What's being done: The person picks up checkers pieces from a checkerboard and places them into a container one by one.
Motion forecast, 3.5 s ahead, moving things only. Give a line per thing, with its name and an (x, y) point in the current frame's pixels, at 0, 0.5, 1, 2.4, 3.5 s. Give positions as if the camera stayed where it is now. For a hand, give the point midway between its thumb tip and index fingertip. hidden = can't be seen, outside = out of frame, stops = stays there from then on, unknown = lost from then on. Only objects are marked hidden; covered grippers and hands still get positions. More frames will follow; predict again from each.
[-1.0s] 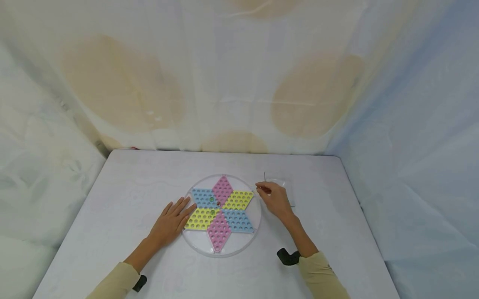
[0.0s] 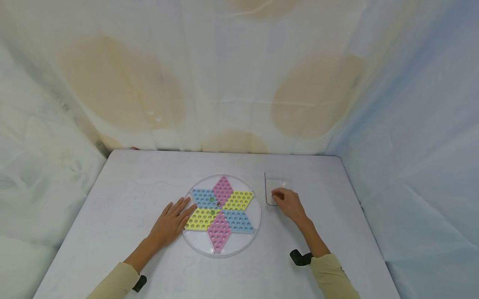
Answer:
right hand: (276, 195) (274, 197) (272, 196) (272, 199) (261, 187)

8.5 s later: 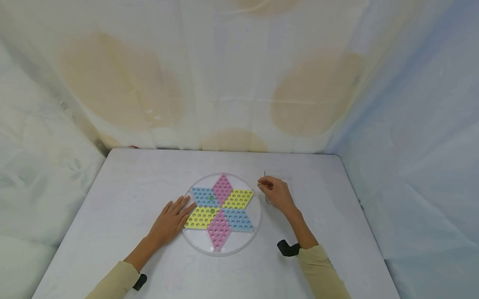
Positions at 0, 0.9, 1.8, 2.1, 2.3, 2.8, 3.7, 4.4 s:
dark translucent glass marble: (259, 184) (272, 185) (270, 190) (269, 190) (270, 191) (269, 192) hidden hidden
right hand: (262, 184) (275, 186) (273, 189) (273, 191) (273, 191) (272, 192) (273, 187) (252, 189)

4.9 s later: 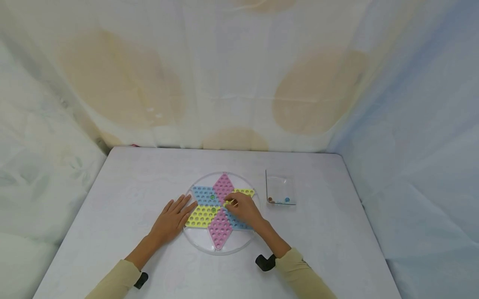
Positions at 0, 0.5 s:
right hand: (229, 204) (219, 208)

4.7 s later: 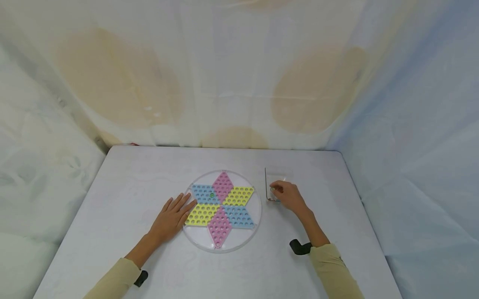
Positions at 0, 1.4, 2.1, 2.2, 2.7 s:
right hand: (275, 190) (274, 193) (274, 190) (275, 188) (263, 181)

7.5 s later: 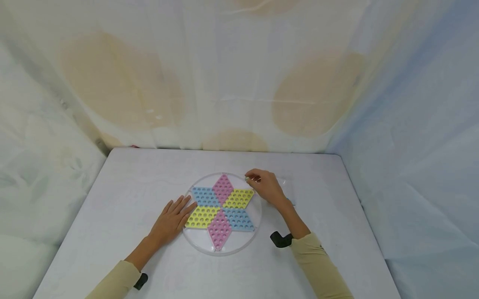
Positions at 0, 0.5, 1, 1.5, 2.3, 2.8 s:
green glass marble: (247, 179) (259, 178) (267, 180) (270, 185) (270, 190) (269, 192)
right hand: (250, 179) (262, 178) (270, 182) (273, 187) (273, 191) (273, 193)

